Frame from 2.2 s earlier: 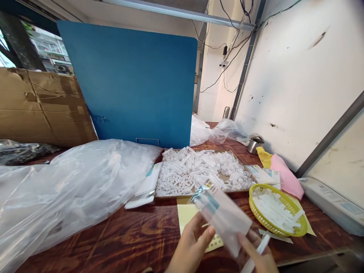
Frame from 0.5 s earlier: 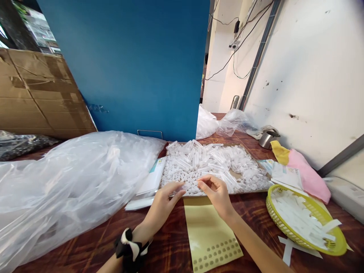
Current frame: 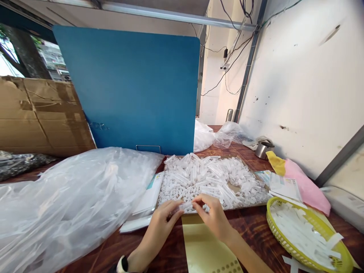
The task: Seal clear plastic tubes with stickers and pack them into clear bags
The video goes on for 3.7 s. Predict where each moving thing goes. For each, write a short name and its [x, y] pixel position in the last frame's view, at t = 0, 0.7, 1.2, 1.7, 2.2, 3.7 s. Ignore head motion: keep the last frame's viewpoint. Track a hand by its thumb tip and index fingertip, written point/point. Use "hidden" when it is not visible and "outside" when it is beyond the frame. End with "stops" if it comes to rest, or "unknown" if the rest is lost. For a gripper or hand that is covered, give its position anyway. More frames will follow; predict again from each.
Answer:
bunch of clear plastic tubes: [188, 206] [187, 210] [191, 208] [191, 212] [191, 211] [185, 215]
left hand: [183, 209]/[185, 204] [182, 216]/[187, 210] [182, 214]/[194, 200] outside outside outside
right hand: [194, 203]/[192, 206] [192, 211]/[189, 219] [191, 211]/[189, 202] [191, 213]/[193, 210] stops

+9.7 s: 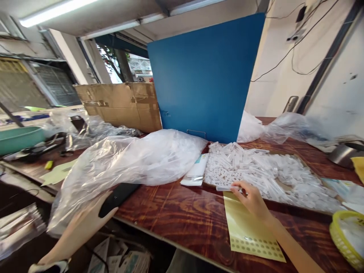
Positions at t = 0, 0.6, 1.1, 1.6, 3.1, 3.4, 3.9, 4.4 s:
bunch of clear plastic tubes: [226, 189] [225, 189] [224, 190] [228, 184] [222, 191] [223, 191] [219, 186] [223, 184]
black phone: [118, 197] [118, 188] [121, 189] hidden hidden hidden hidden hidden
left hand: [112, 207]/[113, 189] [111, 198]/[117, 188] [123, 184]/[124, 172] [166, 178]/[160, 161] [220, 193]/[223, 191] [221, 193]/[224, 192] [218, 188]/[221, 181] [218, 188]/[220, 187]
right hand: [232, 187]/[231, 188] [232, 188]/[232, 189] [231, 188]/[230, 189] [231, 184]/[230, 183] [292, 196]/[288, 195] [290, 197]/[288, 198] [239, 182]/[237, 179] [233, 185]/[229, 181]

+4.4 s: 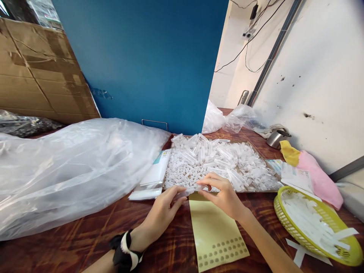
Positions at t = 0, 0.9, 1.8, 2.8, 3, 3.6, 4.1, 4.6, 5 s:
bunch of clear plastic tubes: [189, 190] [193, 198] [190, 204] [189, 192] [202, 207] [203, 212] [203, 215] [204, 218] [207, 222]
small round sticker: hidden hidden hidden hidden hidden [218, 249] [216, 250] [225, 237] [216, 222]
left hand: [184, 196]/[186, 192] [185, 204]/[193, 199] [188, 207]/[192, 206] [196, 197]/[191, 193] [203, 214]/[200, 210] [201, 216]/[203, 210] [202, 217]/[204, 212] [206, 223]/[209, 214] [204, 223]/[206, 219]
right hand: [201, 190]/[196, 185] [195, 194]/[198, 207] [192, 208]/[197, 212] [219, 215]/[218, 222] [222, 245]/[217, 253] [222, 245]/[216, 250] [219, 247]/[217, 255] [223, 237]/[222, 246] [218, 220]/[218, 229]

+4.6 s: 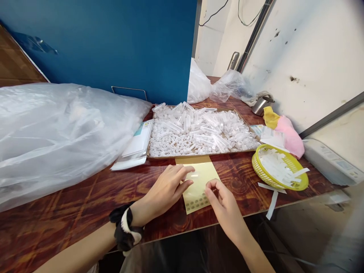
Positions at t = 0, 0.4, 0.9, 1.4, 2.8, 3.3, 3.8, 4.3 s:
bunch of clear plastic tubes: hidden hidden hidden hidden hidden [182, 146] [182, 151] [174, 149]
small round sticker: [207, 187] [199, 176] [195, 180] [194, 180] hidden hidden hidden hidden
left hand: [191, 179]/[193, 173] [189, 180]/[190, 177] [188, 181]/[191, 180] [190, 183]/[194, 182] [178, 149]/[181, 140] [177, 150]/[182, 145] [176, 154]/[181, 149] [176, 149]/[179, 143]
right hand: [205, 188]/[205, 194] [200, 174]/[200, 182] [197, 176]/[202, 178] [199, 177]/[199, 183] [188, 143]/[186, 144] [189, 146]/[182, 146] [190, 149]/[184, 157] [228, 131]/[225, 132]

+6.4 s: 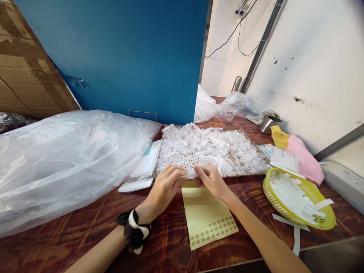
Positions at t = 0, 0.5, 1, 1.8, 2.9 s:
left hand: [185, 176]/[186, 174] [185, 175]/[185, 174] [183, 178]/[188, 176] [185, 180]/[188, 179] [172, 163]/[172, 161]
right hand: [193, 169]/[195, 178] [190, 177]/[192, 170] [192, 173]/[193, 181] [190, 181]/[190, 180] [206, 155]/[209, 156]

